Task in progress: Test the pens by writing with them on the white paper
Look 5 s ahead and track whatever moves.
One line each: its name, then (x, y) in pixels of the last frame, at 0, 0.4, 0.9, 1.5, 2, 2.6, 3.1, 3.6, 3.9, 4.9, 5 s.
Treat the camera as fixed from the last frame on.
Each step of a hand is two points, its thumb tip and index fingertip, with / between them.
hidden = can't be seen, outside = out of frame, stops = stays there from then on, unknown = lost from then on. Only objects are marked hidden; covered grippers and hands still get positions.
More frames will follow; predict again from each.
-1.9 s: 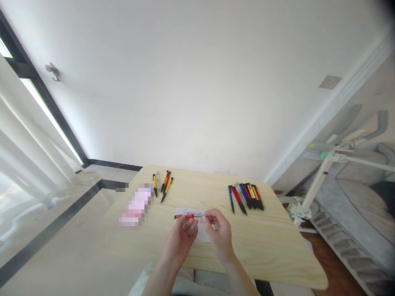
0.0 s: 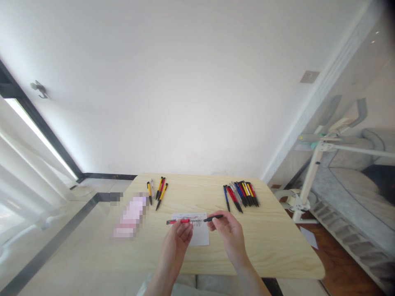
red pen: (183, 221) (183, 221) (184, 222) (184, 222) (184, 222) (190, 224) (191, 224) (190, 226) stops
black pen grip section: (214, 218) (214, 218) (215, 219) (215, 220) (215, 220) (208, 226) (207, 227) (204, 229) (206, 231) (205, 234) (204, 234)
left hand: (182, 222)/(184, 222) (183, 222)/(183, 222) (183, 223)/(184, 222) (182, 223)/(184, 223) (183, 223)/(184, 222) (190, 224)/(192, 224) (191, 224)/(193, 225) (191, 226)/(193, 227) stops
right hand: (216, 220)/(215, 216) (216, 220)/(215, 216) (217, 221)/(217, 217) (217, 221)/(217, 218) (217, 222)/(217, 218) (209, 228)/(206, 226) (209, 230)/(207, 229) (210, 229)/(208, 235) (211, 228)/(208, 240) (207, 239)/(203, 239) (208, 238)/(204, 243)

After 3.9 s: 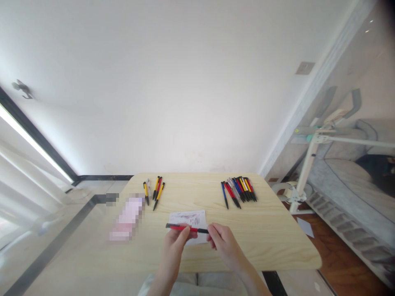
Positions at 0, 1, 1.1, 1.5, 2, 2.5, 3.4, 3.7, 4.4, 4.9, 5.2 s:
red pen: (189, 229) (189, 229) (188, 229) (189, 231) (186, 227) (187, 221) (213, 194) (218, 193) stops
black pen grip section: (204, 231) (203, 234) (202, 234) (201, 236) (198, 237) (197, 232) (216, 202) (220, 201) (220, 204) stops
yellow pen: (159, 196) (159, 196) (159, 196) (159, 196) (159, 196) (159, 196) (159, 196) (160, 193) (166, 204) (175, 217) (181, 219)
black pen grip section: (155, 206) (155, 206) (155, 206) (155, 206) (155, 206) (155, 206) (155, 206) (156, 203) (166, 216) (177, 231) (189, 234)
left hand: (189, 228)/(192, 228) (189, 226)/(192, 230) (190, 226)/(193, 229) (189, 229)/(194, 230) (188, 226)/(194, 230) (187, 218)/(191, 223) (162, 202)/(155, 211) (161, 204)/(156, 211) (168, 215)/(167, 225) (173, 209)/(169, 220) (179, 211)/(178, 225)
right hand: (209, 227)/(206, 240) (205, 238)/(201, 238) (206, 237)/(203, 242) (205, 236)/(205, 249) (201, 239)/(203, 252) (199, 236)/(200, 244) (216, 200)/(218, 206) (219, 198)/(221, 204) (206, 210)/(209, 220) (195, 225)/(193, 228) (193, 225)/(190, 239)

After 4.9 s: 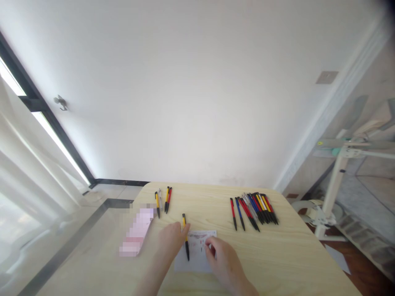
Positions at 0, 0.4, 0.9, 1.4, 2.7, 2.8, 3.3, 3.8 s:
yellow pen: (186, 234) (193, 238) (196, 254) (197, 258) (193, 255) (192, 255) (191, 251) (191, 251)
black pen grip section: (188, 251) (201, 258) (207, 275) (207, 276) (208, 266) (204, 263) (204, 257) (203, 256)
left hand: (185, 226)/(180, 237) (192, 230)/(190, 246) (194, 246)/(194, 235) (197, 251)/(196, 247) (190, 249)/(187, 245) stops
right hand: (208, 247)/(206, 251) (207, 249)/(204, 266) (212, 265)/(210, 295) (214, 274)/outside (210, 270)/(207, 274) (212, 264)/(207, 278) (206, 265)/(204, 256) (202, 264)/(203, 267)

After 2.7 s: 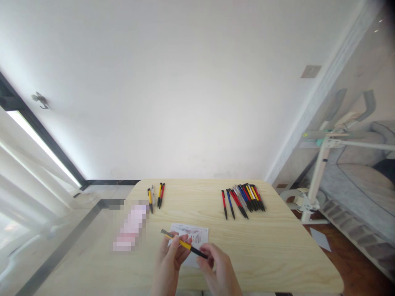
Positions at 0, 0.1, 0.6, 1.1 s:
black pen grip section: (199, 252) (195, 250) (194, 245) (193, 244)
right hand: (199, 255)/(197, 260) (201, 250)/(197, 263) (196, 252)/(194, 243) (192, 251)/(193, 253)

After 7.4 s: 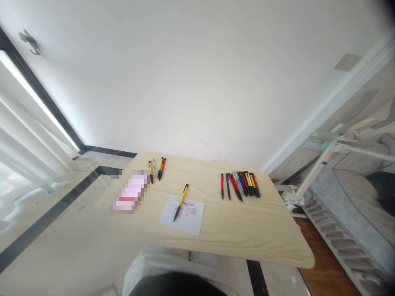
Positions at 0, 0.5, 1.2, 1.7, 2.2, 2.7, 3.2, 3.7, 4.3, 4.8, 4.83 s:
yellow pen: (181, 201) (181, 201) (181, 198) (181, 194) (180, 206) (177, 211) (172, 209) (177, 209) (178, 210) (159, 205) (159, 205)
black pen grip section: (177, 214) (177, 214) (174, 214) (182, 210) (191, 216) (189, 218) (196, 215) (200, 208) (201, 210) (197, 220) (197, 222)

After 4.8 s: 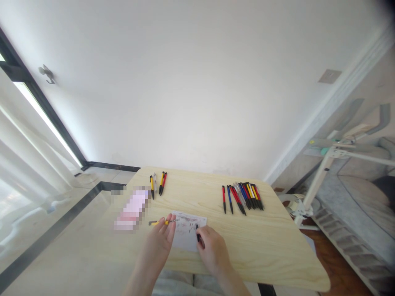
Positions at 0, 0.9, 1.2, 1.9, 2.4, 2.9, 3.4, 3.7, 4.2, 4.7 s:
yellow pen: (161, 222) (171, 224) (165, 223) (161, 224) (160, 224) (169, 226) (157, 222) (161, 224) (162, 224) (170, 211)
black pen grip section: (201, 240) (200, 230) stops
thin ink refill: hidden (187, 230) (181, 226) (178, 227) (176, 227) (187, 232) (203, 227) (201, 225) (197, 224) (197, 224)
left hand: (166, 224)/(166, 215) (181, 226)/(176, 224) (174, 225)/(170, 222) (167, 226)/(164, 222) (165, 225)/(163, 222) (177, 226)/(173, 224) (166, 224)/(163, 220) (169, 226)/(167, 222) (168, 226)/(167, 223) (176, 212)/(175, 214)
right hand: (203, 239)/(196, 235) (194, 233)/(191, 232) (203, 231)/(200, 233) (199, 220)/(199, 223) (204, 218)/(202, 219) (191, 235)/(191, 234) (214, 235)/(212, 237) (208, 232)/(206, 234) (202, 232)/(203, 232) (212, 229)/(209, 229)

